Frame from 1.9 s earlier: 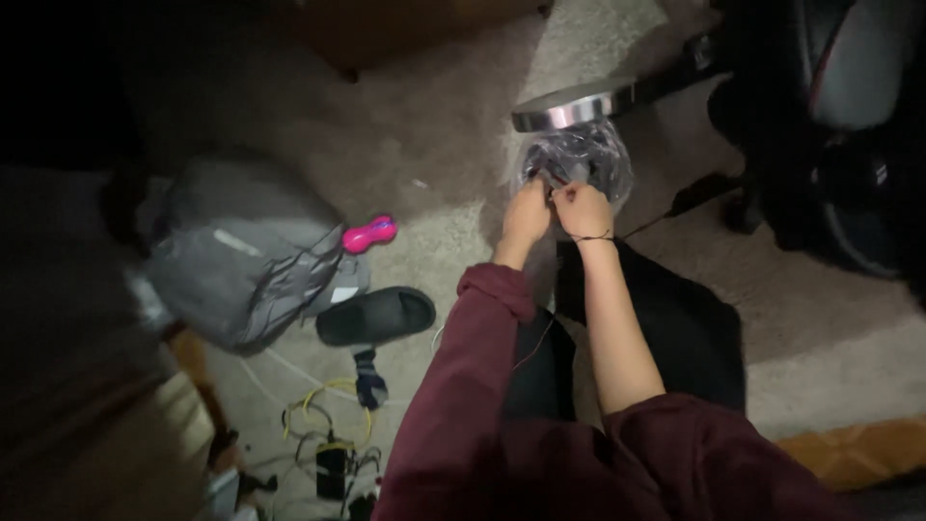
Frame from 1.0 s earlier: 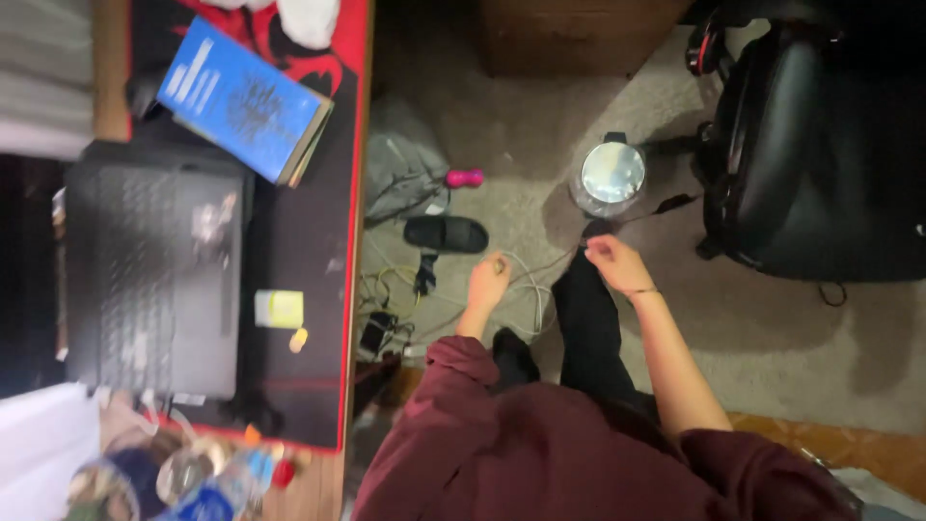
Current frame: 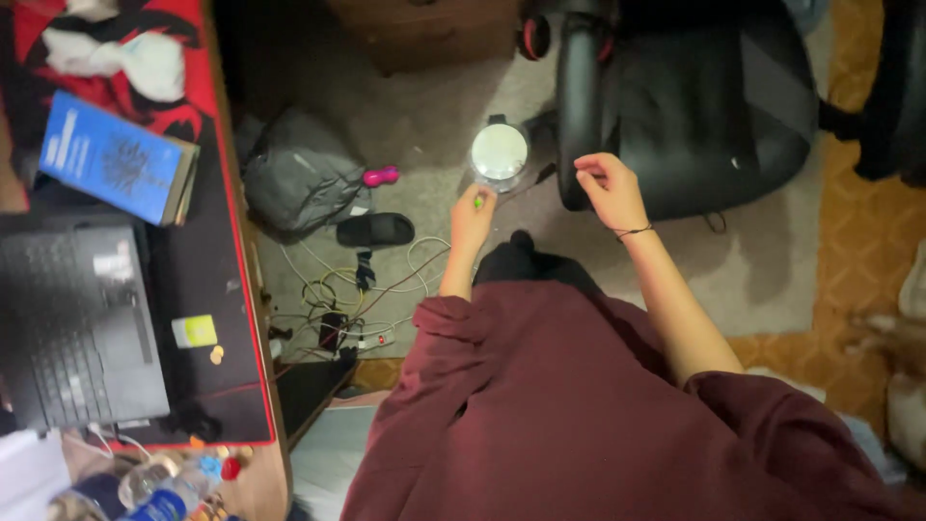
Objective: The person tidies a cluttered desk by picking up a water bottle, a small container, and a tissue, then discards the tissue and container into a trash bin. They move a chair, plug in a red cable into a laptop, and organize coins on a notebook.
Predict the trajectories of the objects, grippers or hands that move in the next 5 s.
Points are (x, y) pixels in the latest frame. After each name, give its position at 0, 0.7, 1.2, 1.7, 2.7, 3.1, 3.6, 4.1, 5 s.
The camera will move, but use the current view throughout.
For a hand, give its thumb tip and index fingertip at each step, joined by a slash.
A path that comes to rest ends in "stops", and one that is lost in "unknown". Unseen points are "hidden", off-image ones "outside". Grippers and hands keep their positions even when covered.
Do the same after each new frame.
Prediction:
black and red headset: (564, 29) (567, 45) (568, 73) (594, 100) (602, 151) (631, 187) (707, 129) (851, 95) (696, 161)
red headset cable with inline control: (499, 204) (499, 204) (499, 204) (499, 204) (524, 244) (483, 275) (507, 269) (592, 224) (656, 187)
left hand: (493, 195)/(492, 196) (490, 119)/(499, 126) (490, 98)/(501, 103) (524, 128)/(538, 126) (580, 256)/(560, 231) (557, 286)/(528, 245) (581, 296)/(552, 257) (635, 274)/(607, 242) (674, 238)/(641, 192)
right hand: (581, 173)/(577, 163) (621, 28)/(611, 8) (604, 49)/(610, 18) (637, 76)/(644, 40) (687, 182)/(710, 161) (683, 231)/(689, 214) (793, 211)/(819, 189) (896, 159)/outside (872, 205)/(892, 181)

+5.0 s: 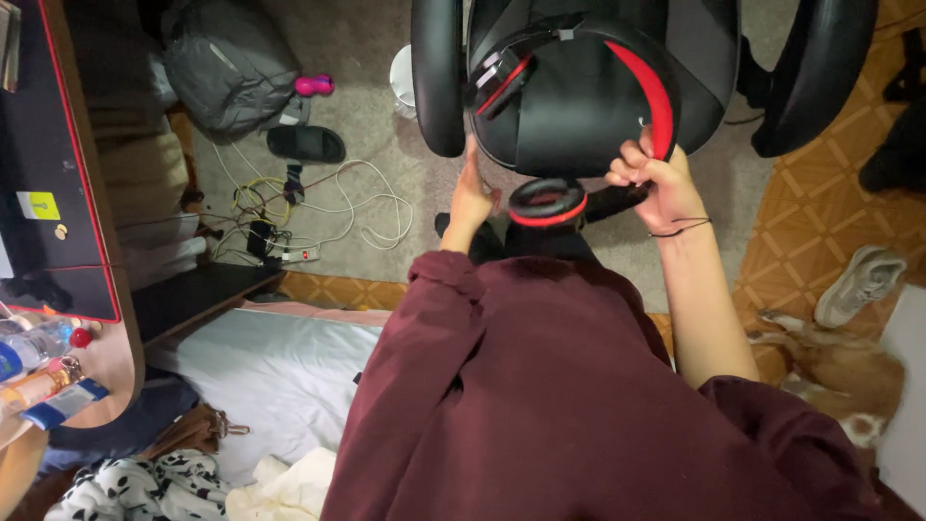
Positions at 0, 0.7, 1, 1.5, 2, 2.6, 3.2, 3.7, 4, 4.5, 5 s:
black and red headset: (579, 116) (562, 76) (445, 140) (270, 241) (218, 241) (151, 218) (58, 193) outside outside outside outside
red headset cable with inline control: (470, 130) (449, 208) (407, 234) (317, 247) (272, 269) (251, 270) (158, 179) (111, 188) (74, 219) outside outside
left hand: (501, 191)/(471, 135) (409, 256)/(402, 264) (376, 258)/(379, 261) (285, 281)/(281, 282) (250, 316)/(256, 311) (261, 316)/(272, 318) (121, 210)/(142, 220) (72, 221)/(94, 219) (32, 276)/(50, 278) outside outside
right hand: (628, 181)/(652, 157) (600, 135)/(625, 117) (454, 178)/(464, 169) (288, 283)/(283, 271) (225, 253)/(217, 243) (163, 225)/(160, 216) (50, 199)/(62, 200) (16, 188)/(6, 173) outside outside outside

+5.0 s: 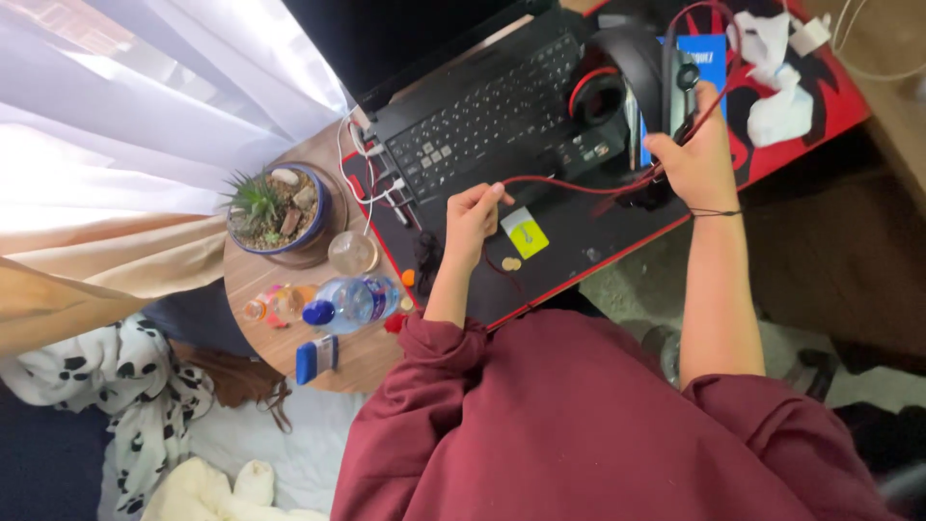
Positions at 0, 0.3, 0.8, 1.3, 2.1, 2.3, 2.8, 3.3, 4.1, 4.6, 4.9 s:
black and red headset: (637, 104) outside outside outside outside outside (541, 14) stops
red headset cable with inline control: (564, 184) (574, 106) (577, 45) outside (513, 9) (513, 27) (548, 115) (567, 153) (540, 167) (511, 115) (480, 158)
left hand: (500, 185)/(511, 205) (510, 113)/(524, 135) (510, 60)/(527, 86) (488, 6)/(508, 34) (450, 29)/(470, 49) (447, 61)/(467, 78) (512, 180)/(522, 192) (514, 238)/(519, 238) (539, 134)/(548, 143) (487, 58)/(467, 8) (443, 130)/(424, 98)
right hand: (653, 138)/(671, 92) (697, 36)/(722, 3) outside outside outside outside (597, 34)/(590, 31) (601, 143)/(591, 152) (554, 199)/(546, 177) (531, 148)/(527, 117) (516, 185)/(502, 164)

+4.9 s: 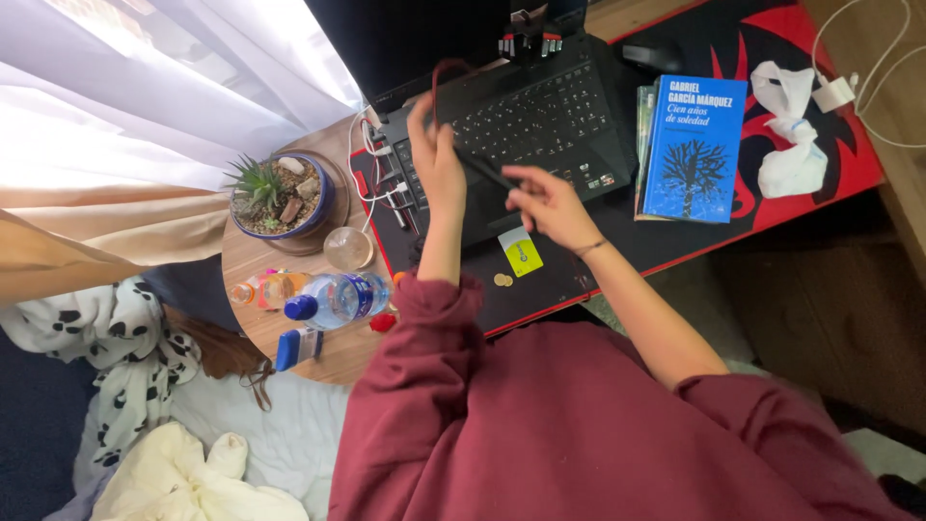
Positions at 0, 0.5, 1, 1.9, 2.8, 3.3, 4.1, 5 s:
red headset cable with inline control: (480, 164) (536, 202) (562, 218) (515, 196) (597, 178) (627, 207) (555, 201) (544, 182)
left hand: (447, 131)/(432, 97) (522, 224)/(543, 195) (516, 238)/(541, 226) (509, 186)/(514, 197) (530, 249)/(516, 266) (496, 216)/(475, 233) (553, 198)/(542, 204) (512, 170)/(514, 196)
right hand: (512, 195)/(501, 173) (564, 181)/(512, 204) (611, 177)/(607, 165) (538, 207)/(527, 207) (587, 195)/(576, 190) (583, 221)/(611, 196) (541, 215)/(532, 220) (534, 224)/(529, 214)

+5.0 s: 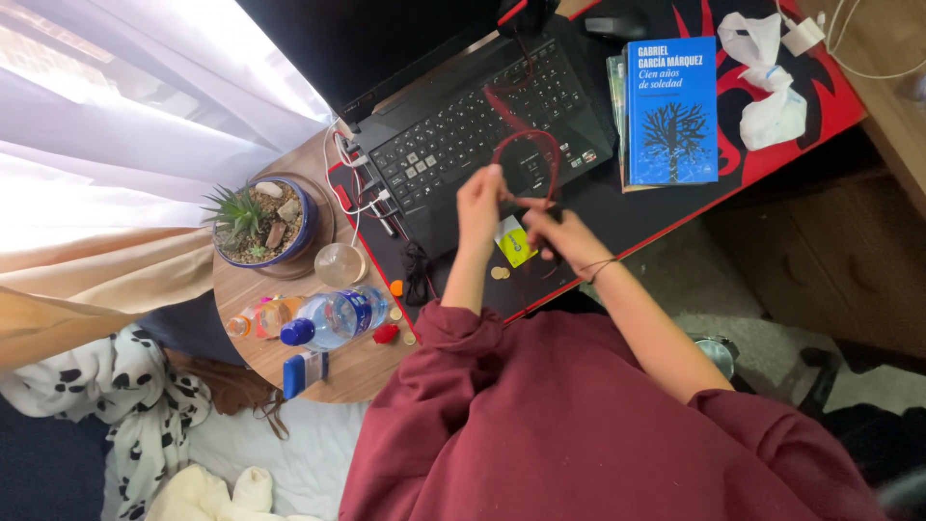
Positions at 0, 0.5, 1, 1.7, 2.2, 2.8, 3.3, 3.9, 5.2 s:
red headset cable with inline control: (530, 171) (552, 140) (630, 130) (545, 160) (540, 162) (561, 156) (559, 137) (433, 82) outside
left hand: (495, 164)/(501, 189) (531, 202)/(542, 198) (572, 257)/(566, 255) (509, 182)/(515, 198) (533, 184)/(534, 204) (528, 217)/(529, 202) (448, 195)/(438, 212) (405, 140)/(401, 155) (221, 9)/outside
right hand: (525, 214)/(519, 205) (550, 173)/(553, 190) (616, 126)/(610, 157) (520, 202)/(527, 182) (513, 216)/(517, 179) (541, 167)/(536, 165) (528, 150)/(539, 146) (405, 84)/(415, 96) (356, 26)/outside

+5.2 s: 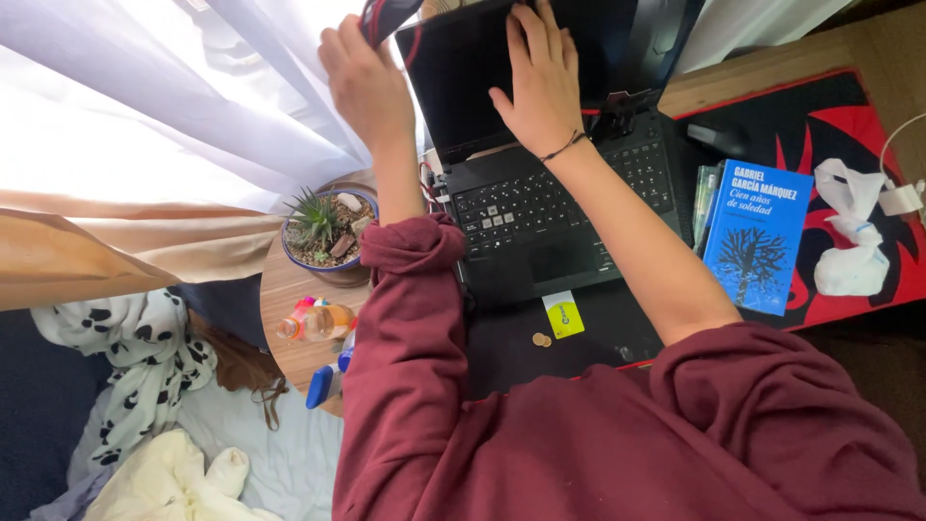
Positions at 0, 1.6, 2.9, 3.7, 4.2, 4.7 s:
red headset cable with inline control: (388, 17) (453, 223) (426, 226) (427, 248) stops
left hand: (378, 43)/(356, 23) (448, 180)/(450, 165) (453, 272)/(449, 272) (501, 350)/(502, 349) (604, 383)/(600, 382) (733, 434)/(727, 433)

